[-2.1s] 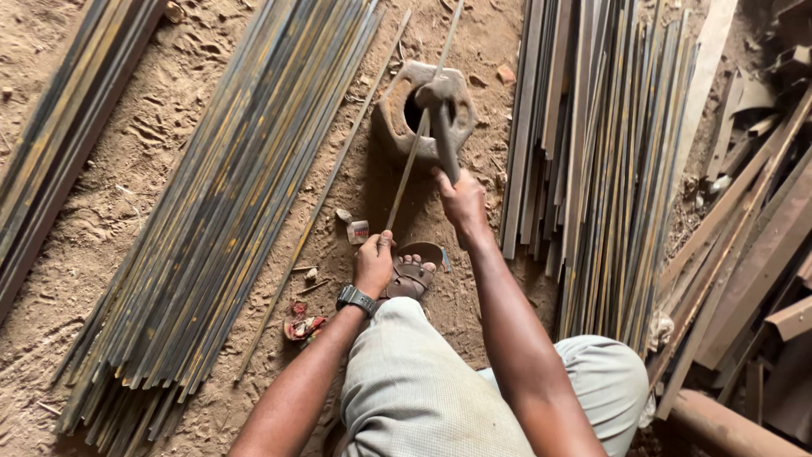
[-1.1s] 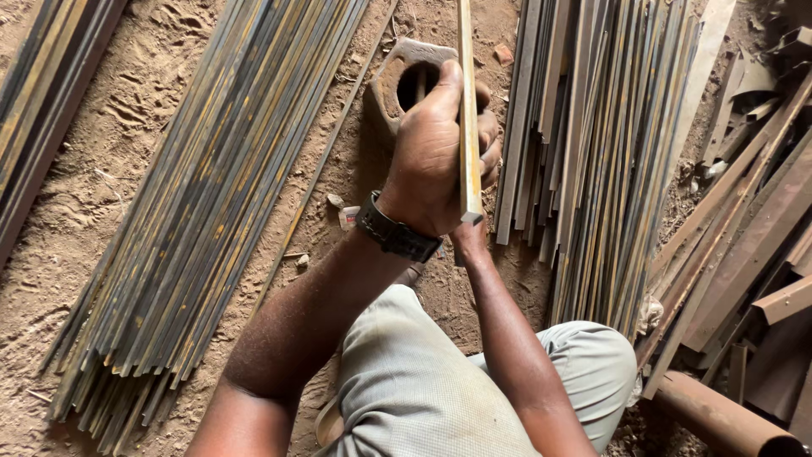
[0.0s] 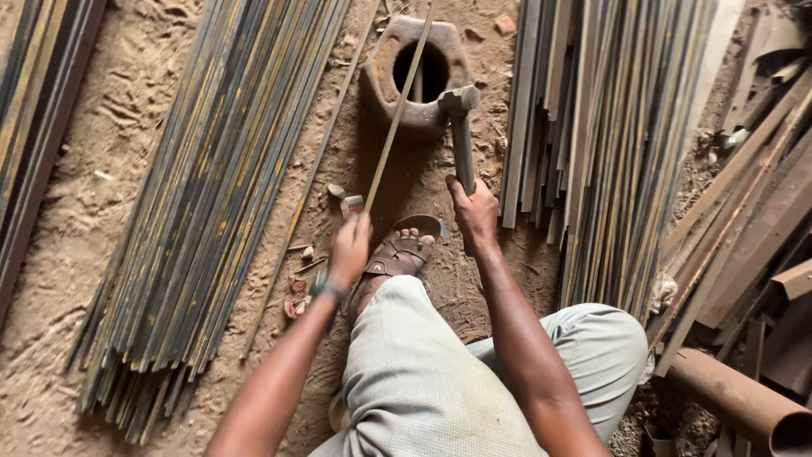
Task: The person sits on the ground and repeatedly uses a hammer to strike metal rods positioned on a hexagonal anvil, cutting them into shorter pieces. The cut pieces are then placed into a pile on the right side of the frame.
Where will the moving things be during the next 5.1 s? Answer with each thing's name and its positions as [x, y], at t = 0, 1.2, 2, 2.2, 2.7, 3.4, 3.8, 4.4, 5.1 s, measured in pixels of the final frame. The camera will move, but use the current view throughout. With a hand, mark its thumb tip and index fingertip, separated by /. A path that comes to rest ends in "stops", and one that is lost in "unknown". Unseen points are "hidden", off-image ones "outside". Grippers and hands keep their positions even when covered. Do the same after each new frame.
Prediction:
hammer: [462, 146] [462, 178] [450, 194] [450, 194] [450, 194] [450, 194] [450, 194] [450, 194] [456, 198]
thin square metal rod: [398, 114] [282, 144] [309, 146] stops
thin square metal rod: hidden hidden hidden hidden [641, 185] [656, 151] [536, 87] [469, 29] [478, 23]
left hand: [361, 216]/[368, 237] [250, 278]/[244, 282] [281, 244]/[255, 225] [360, 224]/[355, 203] [606, 285]/[609, 270] [569, 264]/[564, 251] [514, 185]/[511, 189] [442, 18]/[482, 33] [454, 13]/[479, 31]
right hand: [455, 181]/[459, 190] [447, 200]/[450, 219] [569, 197]/[574, 199] [619, 227]/[629, 221] [611, 245]/[625, 244] [646, 207]/[641, 218] [532, 128]/[523, 129] [455, 202]/[471, 211] [441, 220]/[446, 225]

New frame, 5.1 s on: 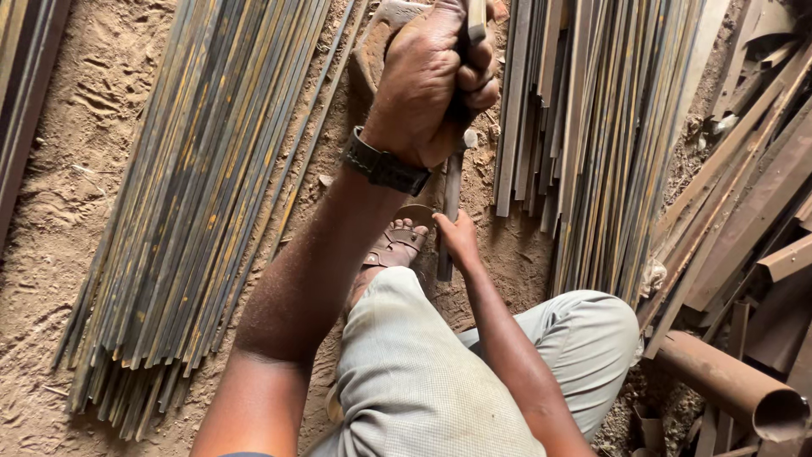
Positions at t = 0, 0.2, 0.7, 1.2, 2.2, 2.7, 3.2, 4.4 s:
hammer: [453, 190] [458, 188] [473, 162] [474, 107] [485, 93] [483, 111] [465, 140] hidden
thin square metal rod: [477, 18] [472, 14] [413, 66] [417, 61] [400, 88] [382, 126] [393, 108] [501, 29]
left hand: [450, 5]/[479, 27] outside/[466, 22] [400, 127]/[405, 139] [399, 126]/[400, 147] [369, 189]/[374, 205] [323, 296]/[328, 308] [348, 239]/[354, 239] outside
right hand: [437, 214]/[443, 219] [441, 209]/[444, 220] [463, 189]/[462, 202] [448, 142]/[451, 145] [468, 151]/[465, 154] [446, 141]/[449, 146] [454, 181]/[460, 188] [450, 192]/[447, 190]

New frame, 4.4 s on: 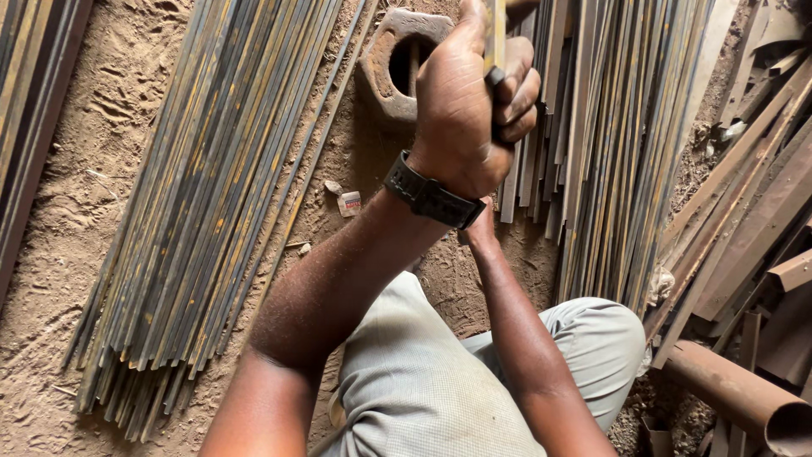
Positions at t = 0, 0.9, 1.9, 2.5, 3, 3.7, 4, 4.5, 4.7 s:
hammer: hidden [467, 140] [594, 181] [559, 85] [464, 99] [447, 83] [455, 105] [466, 136] [471, 132]
thin square metal rod: [496, 36] [414, 80] [409, 97] [396, 110] [380, 153] [469, 87] [481, 64] [435, 111] [423, 85]
left hand: [457, 6]/[515, 6] [389, 159]/[391, 166] [383, 186]/[387, 203] [362, 236]/[368, 254] [320, 323]/[325, 334] [443, 96]/[477, 120] [453, 37]/[497, 68] [425, 120]/[444, 136] [395, 170]/[398, 187]
right hand: [451, 196]/[448, 195] [453, 182]/[461, 185] [508, 175]/[499, 165] [509, 144]/[493, 145] [447, 149]/[449, 158] [469, 184]/[455, 173] [440, 196]/[450, 194] [446, 185]/[455, 184] [457, 179]/[464, 183]

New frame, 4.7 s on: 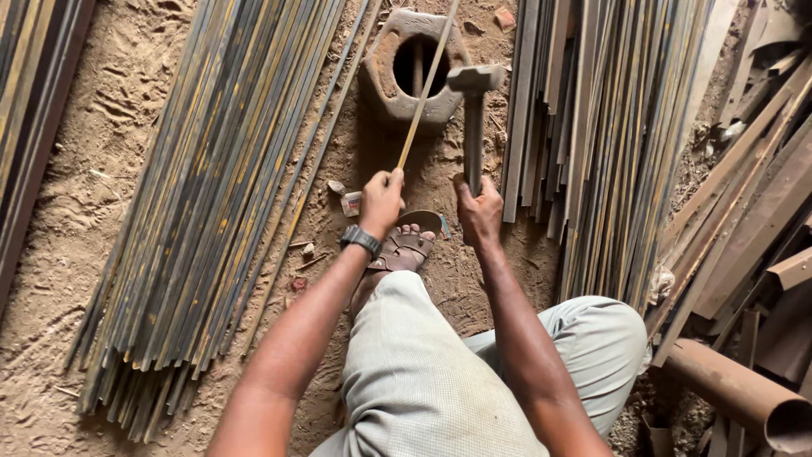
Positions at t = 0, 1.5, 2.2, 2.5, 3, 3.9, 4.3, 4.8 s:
hammer: [473, 133] hidden hidden hidden [474, 144] [454, 100] [457, 149] [463, 168]
thin square metal rod: [428, 86] [481, 73] [472, 77] [470, 79] [397, 120] [371, 191] [385, 138] [461, 49]
left hand: [398, 170]/[401, 187] [448, 12]/[506, 13] [443, 15]/[501, 19] [448, 13]/[502, 15] [357, 224]/[367, 240] [300, 393]/[308, 412] [354, 267]/[359, 263] [426, 22]/[476, 19]
right hand: [459, 180]/[465, 184] [453, 188]/[463, 190] [453, 189]/[462, 186] [452, 190]/[462, 189] [451, 183]/[463, 176] [453, 139]/[454, 150] [457, 189]/[465, 184] [455, 184]/[460, 185]

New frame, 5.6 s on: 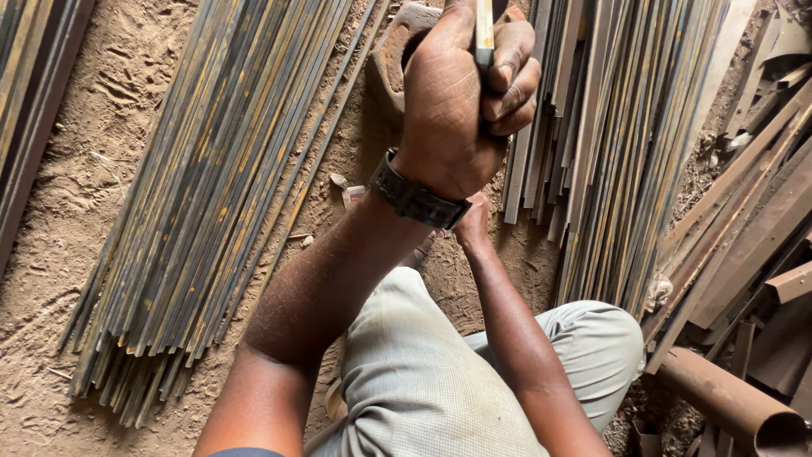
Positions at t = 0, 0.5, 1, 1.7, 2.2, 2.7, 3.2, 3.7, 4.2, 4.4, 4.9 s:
hammer: hidden hidden [475, 131] [493, 126] [478, 163] [476, 158] [473, 154] [509, 122] [478, 119] [477, 137] [467, 144]
thin square metal rod: [485, 28] [478, 46] [425, 58] [429, 80] [499, 16] [507, 13] [482, 45] [428, 62] [427, 58] [414, 74] [350, 173]
left hand: outside/[496, 32] [450, 4]/[486, 35] [407, 112]/[412, 142] [410, 112]/[423, 132] outside/[499, 24] outside/[520, 9] [465, 7]/[492, 33] [409, 117]/[413, 144] [409, 117]/[412, 145] [391, 155]/[395, 181] [331, 274]/[335, 285]
right hand: [442, 190]/[442, 190] [447, 180]/[451, 181] [465, 178]/[468, 180] [474, 158]/[477, 161] [465, 166]/[470, 175] [462, 166]/[466, 177] [460, 169]/[466, 179] [482, 164]/[484, 173] [465, 159]/[469, 172] [464, 170]/[470, 182] [455, 178]/[464, 186]

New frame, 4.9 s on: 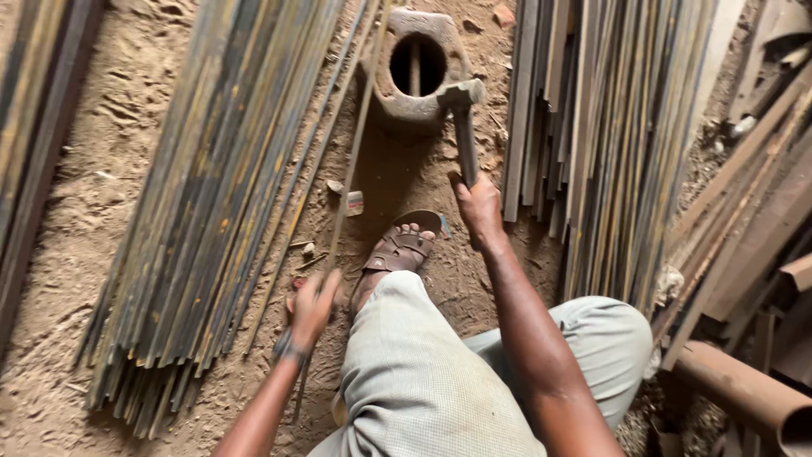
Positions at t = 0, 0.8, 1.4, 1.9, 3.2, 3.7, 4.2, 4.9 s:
hammer: [464, 142] [465, 139] [468, 142] [466, 131] [487, 38] [483, 57] [467, 67] [465, 178]
thin square metal rod: [349, 178] [261, 206] [336, 187] [342, 176] [391, 138] [390, 135] [381, 136] [334, 92]
left hand: [335, 277]/[340, 288] [188, 251]/[235, 226] [306, 231]/[340, 232] [326, 216]/[327, 227] [366, 192]/[369, 216] [367, 192]/[365, 211] [357, 189]/[351, 197] [316, 126]/[281, 100]
right hand: [454, 177]/[464, 185] [457, 180]/[470, 186] [458, 178]/[469, 186] [458, 165]/[468, 163] [487, 55]/[501, 14] [479, 87]/[514, 47] [462, 95]/[491, 54] [469, 183]/[495, 161]

